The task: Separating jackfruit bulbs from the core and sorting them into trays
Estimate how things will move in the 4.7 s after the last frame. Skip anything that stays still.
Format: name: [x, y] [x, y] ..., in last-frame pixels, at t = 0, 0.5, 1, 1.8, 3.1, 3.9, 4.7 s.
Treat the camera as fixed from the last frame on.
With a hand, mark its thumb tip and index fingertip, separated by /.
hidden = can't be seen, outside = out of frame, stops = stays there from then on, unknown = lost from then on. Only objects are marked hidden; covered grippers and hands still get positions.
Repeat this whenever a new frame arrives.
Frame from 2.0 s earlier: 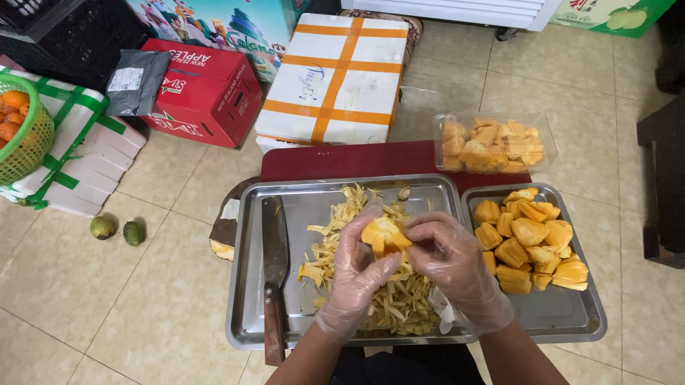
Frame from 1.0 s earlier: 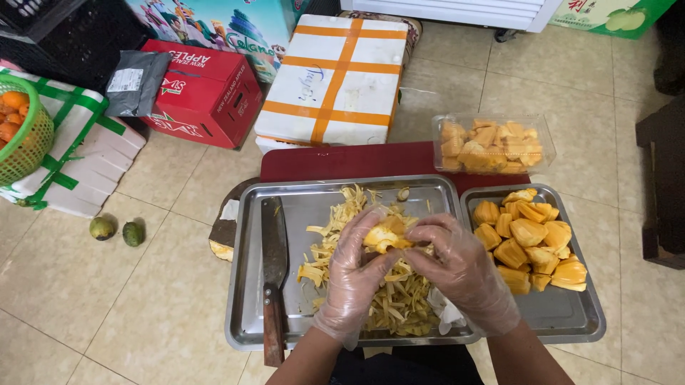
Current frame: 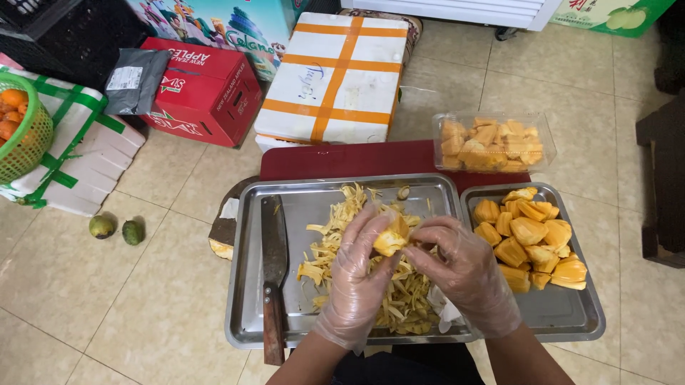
small hollow jackfruit bulb: [396, 230] [399, 239] [404, 241] [395, 232] [374, 233] [402, 231] [387, 219]
large yellow jackfruit bulb: [385, 242] [390, 250] [397, 250] [381, 241] [366, 218] [386, 241] [375, 236]
left hand: [395, 255]/[391, 219] [385, 268]/[400, 219] [386, 269]/[403, 226] [394, 258]/[390, 222] [369, 240]/[356, 207] [395, 260]/[381, 221] [351, 226]/[384, 219]
right hand: [406, 249]/[413, 240] [410, 251]/[413, 245] [422, 245]/[424, 254] [424, 246]/[419, 243] [417, 243]/[408, 230] [420, 225]/[402, 222] [427, 230]/[425, 203]

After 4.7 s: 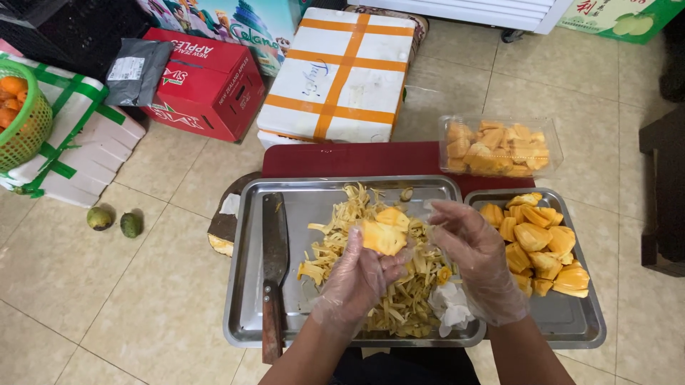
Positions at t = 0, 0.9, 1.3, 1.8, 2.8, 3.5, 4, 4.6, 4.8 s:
small hollow jackfruit bulb: [393, 221] [412, 241] [427, 232] [425, 253] [551, 216] [549, 269] [535, 313] hidden hidden
large yellow jackfruit bulb: [380, 237] [391, 249] [395, 252] [395, 264] [388, 259] [393, 259] [405, 257] [411, 258] [412, 259]
left hand: [356, 227]/[390, 220] [397, 255]/[396, 229] [381, 252]/[387, 223] [402, 243]/[413, 238] [370, 231]/[394, 234] [375, 232]/[399, 235] [385, 230]/[413, 232] [396, 238]/[410, 229] [397, 239]/[414, 228]
right hand: [434, 234]/[433, 206] [415, 250]/[413, 228] [439, 223]/[424, 221] [432, 232]/[412, 215] [546, 221]/[552, 211] [546, 285]/[562, 255] [555, 278]/[568, 251] [423, 264]/[427, 260] [423, 266]/[429, 262]

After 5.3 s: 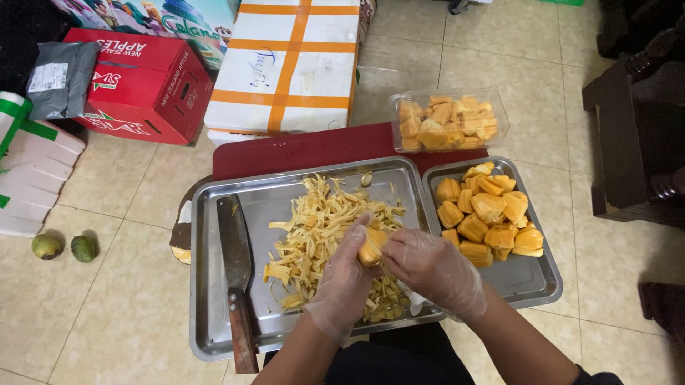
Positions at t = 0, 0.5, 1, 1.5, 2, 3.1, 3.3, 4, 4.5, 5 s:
large yellow jackfruit bulb: [372, 246] [381, 241] [387, 238] [386, 254] [343, 247] [340, 235] [353, 246] [507, 217] [542, 252] [527, 257]
left hand: [358, 230]/[371, 214] [365, 229]/[374, 211] [372, 232]/[364, 200] [369, 245]/[358, 202] [332, 228]/[346, 206] [309, 224]/[338, 220] [328, 223]/[358, 224] [305, 239]/[322, 231] [298, 250]/[313, 241] [292, 253]/[307, 243]
right hand: [383, 253]/[390, 256] [399, 242]/[396, 243] [405, 230]/[406, 233] [401, 219]/[404, 223] [386, 234]/[382, 223] [368, 263]/[374, 199] [359, 264]/[356, 217] [516, 222]/[494, 207] [544, 256]/[554, 237] [527, 262]/[527, 252]

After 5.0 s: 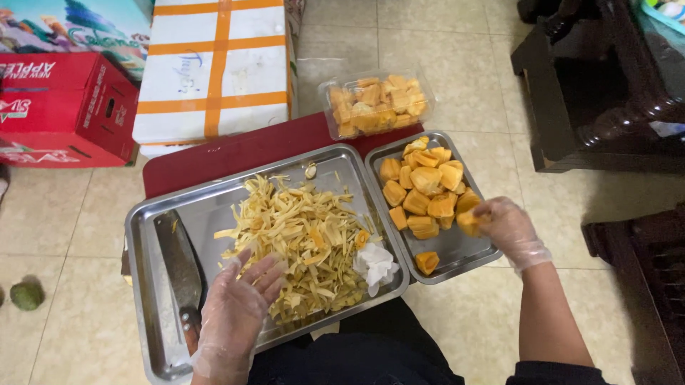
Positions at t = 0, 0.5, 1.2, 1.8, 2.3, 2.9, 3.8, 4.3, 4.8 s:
small jackfruit flesh piece: [361, 238] [361, 238] [361, 238] [328, 241] [289, 245] [256, 250] [257, 252] [263, 257] [277, 256]
left hand: [234, 263]/[253, 248] [221, 264]/[238, 251] [171, 285]/[194, 263] [166, 293]/[185, 271] [278, 256]/[291, 254] [267, 256]/[262, 255] [271, 258]/[271, 256] [274, 263]/[275, 255] [289, 266]/[287, 258]
right hand: [475, 226]/[473, 216] [486, 222]/[482, 201] [374, 219]/[373, 221] [363, 235]/[361, 229] [308, 237]/[281, 198] [273, 260]/[268, 254] [265, 266]/[264, 257] [268, 265]/[268, 257] [284, 262]/[286, 259]

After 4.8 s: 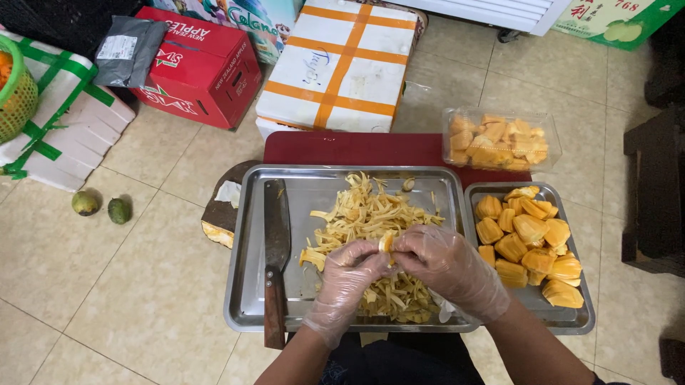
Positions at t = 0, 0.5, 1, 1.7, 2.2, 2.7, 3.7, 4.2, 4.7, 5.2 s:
pale jackfruit fibre strip: hidden hidden hidden hidden hidden hidden hidden hidden [381, 246] [394, 253]
right hand: [395, 253]/[399, 251] [415, 238]/[415, 244] [397, 246]/[397, 247] [415, 238]/[422, 238] [396, 255]/[397, 244] [401, 255]/[400, 246] [393, 255]/[396, 247] [396, 257]/[399, 250] [409, 248]/[405, 245] [402, 254]/[402, 253]

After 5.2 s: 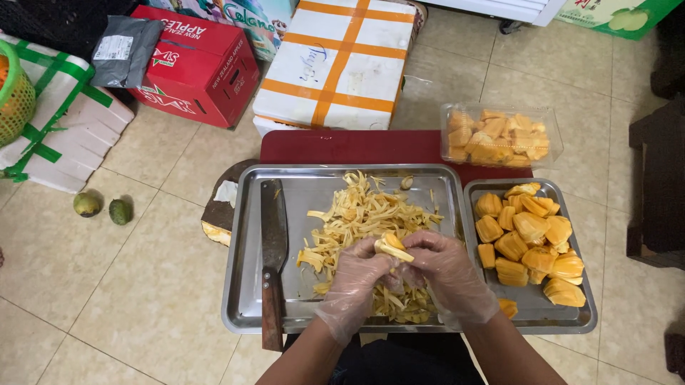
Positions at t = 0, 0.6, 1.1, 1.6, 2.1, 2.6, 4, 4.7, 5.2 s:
small jackfruit flesh piece: [394, 243] [394, 241] [523, 359] hidden hidden hidden hidden hidden hidden
pale jackfruit fibre strip: [392, 252] [376, 239] [298, 223] hidden hidden hidden hidden hidden hidden
left hand: [397, 261]/[399, 250] [394, 245]/[389, 231] [317, 228]/[308, 220] [312, 223]/[296, 204] [290, 247]/[242, 211] [314, 242]/[292, 224] [303, 227]/[341, 210] [284, 229]/[315, 214] [272, 242]/[307, 222]
right hand: [400, 254]/[400, 253] [410, 250]/[402, 252] [555, 332]/[543, 326] [632, 375]/[633, 377] [418, 249]/[413, 227] [493, 246]/[509, 205] [393, 218]/[387, 211] [392, 267]/[410, 202] [473, 211]/[414, 203]

